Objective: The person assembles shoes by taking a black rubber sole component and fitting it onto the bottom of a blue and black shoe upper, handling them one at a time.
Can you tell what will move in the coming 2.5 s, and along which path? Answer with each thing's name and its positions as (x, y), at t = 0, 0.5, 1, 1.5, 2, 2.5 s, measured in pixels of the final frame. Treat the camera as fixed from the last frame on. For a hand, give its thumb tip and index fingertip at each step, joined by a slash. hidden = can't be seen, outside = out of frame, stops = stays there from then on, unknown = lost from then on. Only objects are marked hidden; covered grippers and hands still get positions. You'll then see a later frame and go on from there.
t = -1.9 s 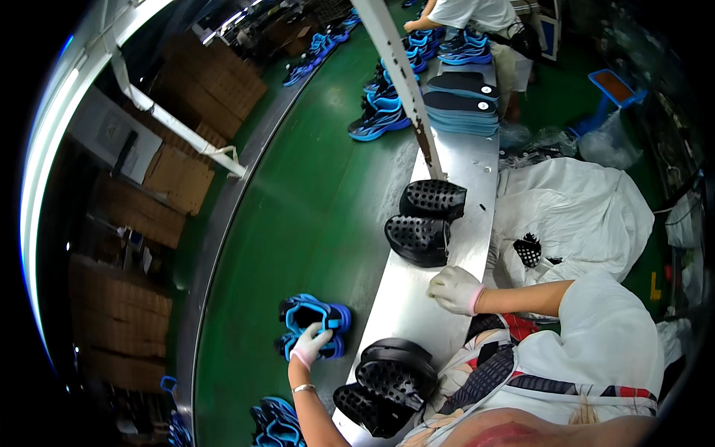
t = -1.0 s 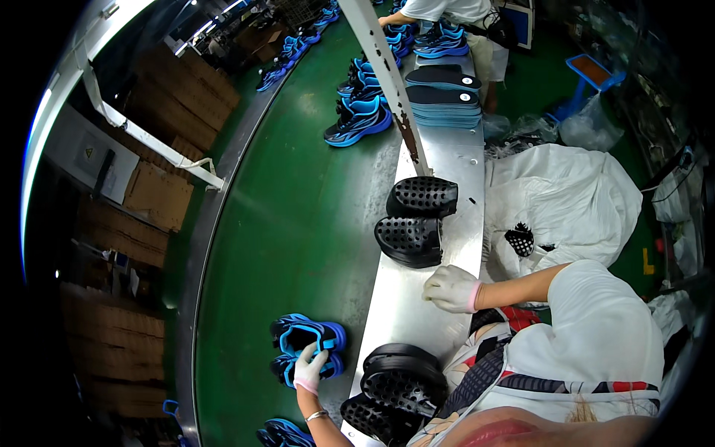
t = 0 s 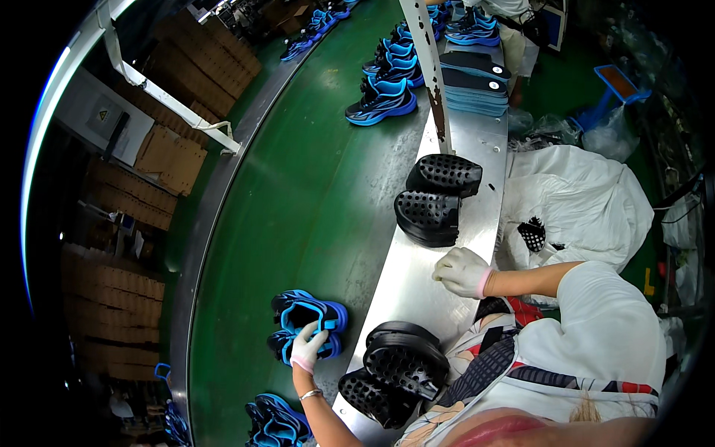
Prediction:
blue and black sneaker: (303, 345) (304, 349) (294, 356) (289, 358) (295, 379) (295, 379)
blue and black sneaker: (309, 312) (310, 316) (304, 323) (300, 322) (299, 345) (299, 345)
left hand: (327, 332)/(325, 324) (326, 336)/(323, 326) (324, 343)/(320, 332) (326, 337)/(323, 328) (297, 355)/(282, 341) unknown

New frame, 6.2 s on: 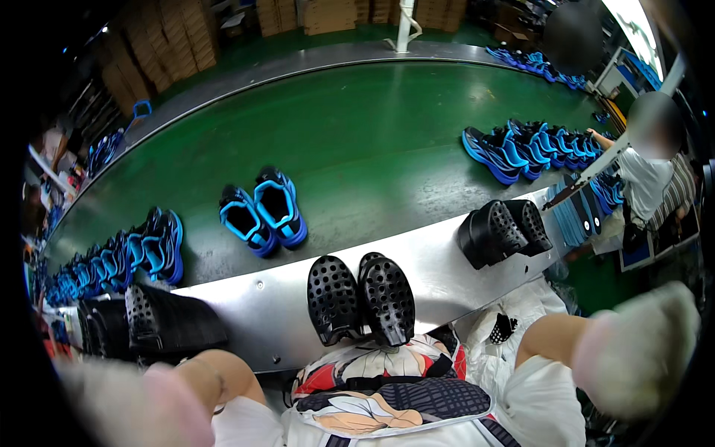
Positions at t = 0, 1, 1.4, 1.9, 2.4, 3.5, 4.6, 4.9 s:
blue and black sneaker: (247, 221) (255, 225) (282, 211) stops
blue and black sneaker: (280, 208) (283, 198) (330, 198) (306, 201) stops
black perforated sole piece: (333, 298) (333, 298) (333, 298) (333, 298) (323, 301) (243, 261) (242, 245) (272, 246)
left hand: (111, 414)/(66, 356) (303, 213)/(287, 215) (324, 234)/(324, 217) (286, 286)/(285, 273) (303, 294)/(306, 280) (218, 256)/(245, 223) (242, 239)/(256, 230) (280, 258)/(277, 247)

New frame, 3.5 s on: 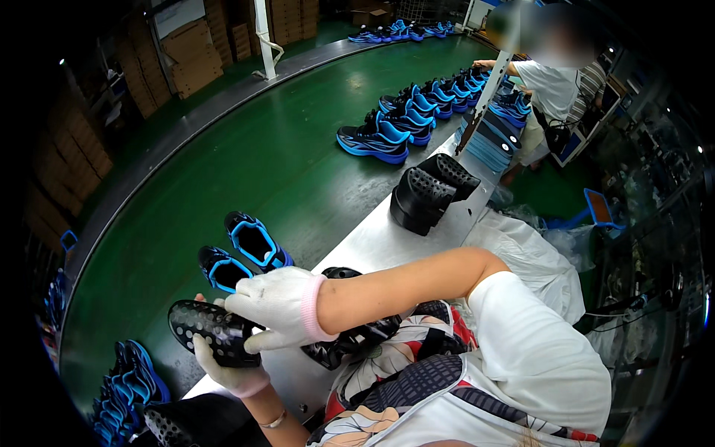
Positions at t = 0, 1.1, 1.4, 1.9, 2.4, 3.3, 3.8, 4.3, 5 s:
blue and black sneaker: (227, 272) (227, 272) (227, 272) (222, 280) (214, 282) (210, 284) (226, 279) stops
blue and black sneaker: (257, 242) (257, 242) (257, 242) (257, 242) (257, 242) (257, 242) (257, 242) (257, 242) (230, 268)
black perforated sole piece: (216, 332) (207, 319) (231, 308) (211, 290) hidden hidden hidden hidden hidden
black perforated sole piece: (356, 308) (356, 308) (356, 308) (356, 308) (356, 308) (356, 308) (369, 291) (362, 293) (357, 288)
left hand: (193, 338)/(201, 297) (207, 313)/(215, 298) (249, 313)/(241, 305) (255, 296)/(248, 294) (258, 294)/(253, 301) (233, 295)/(218, 287) (253, 299)/(236, 282) (264, 308)/(251, 290) (251, 307)/(230, 284)
right hand: (255, 346)/(251, 310) (245, 329)/(240, 301) (259, 307)/(281, 291) (225, 284)/(238, 269) (229, 287)/(227, 282) (317, 264)/(317, 260) (411, 329)/(393, 299) (397, 332)/(388, 302) (388, 330)/(379, 299)

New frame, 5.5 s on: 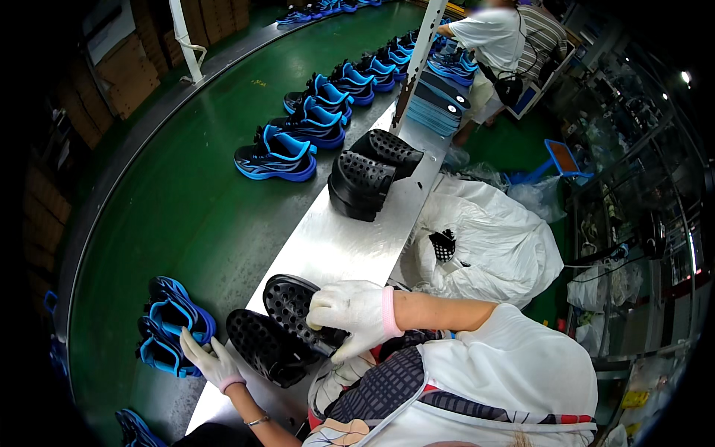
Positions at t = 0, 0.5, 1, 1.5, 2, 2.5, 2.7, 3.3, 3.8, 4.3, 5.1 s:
blue and black sneaker: (180, 312) (181, 303) (194, 281) (168, 299) (166, 304) (178, 290) (177, 291) (177, 291) (179, 297) (168, 321) (168, 318)
black perforated sole piece: (298, 312) (305, 312) (219, 303) (174, 325) (208, 305) (195, 283) hidden hidden hidden hidden hidden
left hand: (209, 342)/(184, 328) (196, 313)/(188, 308) (172, 328)/(183, 274) (157, 332)/(156, 305) (184, 314)/(201, 304) (221, 298)/(212, 291) (225, 296)/(222, 294) (224, 296)/(223, 296) (219, 302)/(217, 309) (180, 308)/(157, 293) (389, 273)/(386, 255)
right hand: (339, 353)/(323, 325) (349, 350)/(333, 320) (263, 339)/(240, 305) (211, 338)/(194, 304) (216, 317)/(226, 290) (187, 288)/(200, 263) (190, 300)/(197, 285) (192, 299)/(185, 294) (197, 299)/(200, 292) (290, 226)/(292, 226) (283, 232)/(287, 233)

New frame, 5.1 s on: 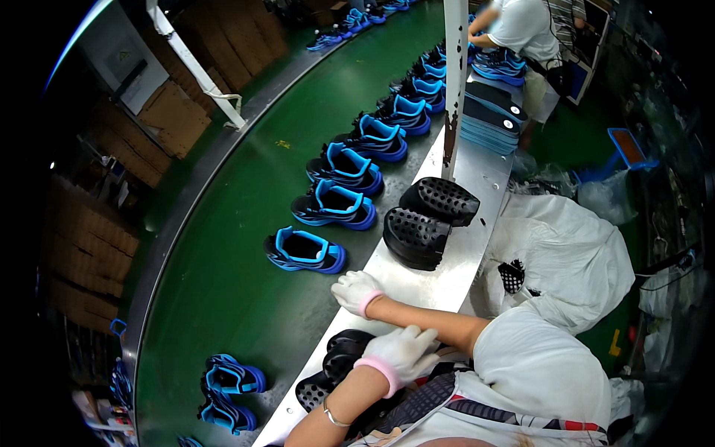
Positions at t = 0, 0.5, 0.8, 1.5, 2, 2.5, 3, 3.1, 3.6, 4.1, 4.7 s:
left hand: (433, 354)/(432, 333) (432, 348)/(428, 323) (432, 346)/(426, 322) (426, 344)/(422, 321) (427, 343)/(420, 329) (423, 345)/(420, 319) (424, 347)/(420, 323) (424, 345)/(420, 321) (426, 343)/(423, 320) (422, 335)/(419, 314) (422, 337)/(417, 317)
right hand: (337, 294)/(342, 294) (337, 293)/(341, 292) (340, 290)/(343, 290) (340, 285)/(344, 285) (341, 285)/(346, 286) (342, 284)/(346, 284) stops

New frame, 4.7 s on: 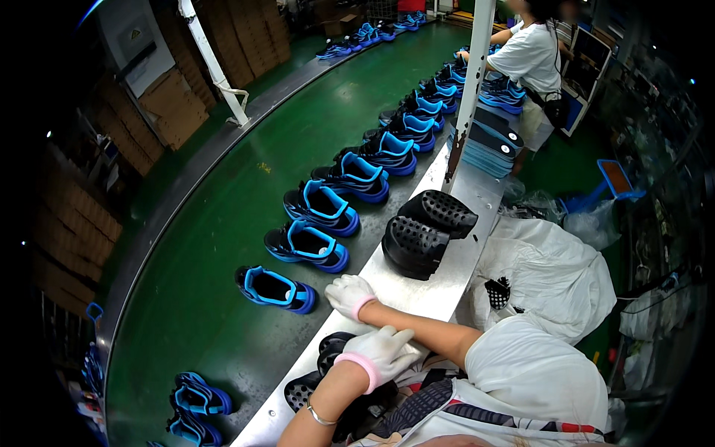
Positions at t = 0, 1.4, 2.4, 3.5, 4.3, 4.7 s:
left hand: (414, 355)/(407, 334) (369, 418)/(385, 413) unknown
right hand: (331, 296)/(334, 295) (314, 334)/(316, 330) (306, 333)/(310, 330) (313, 325)/(315, 323) (316, 320)/(318, 317) (317, 319)/(320, 315)

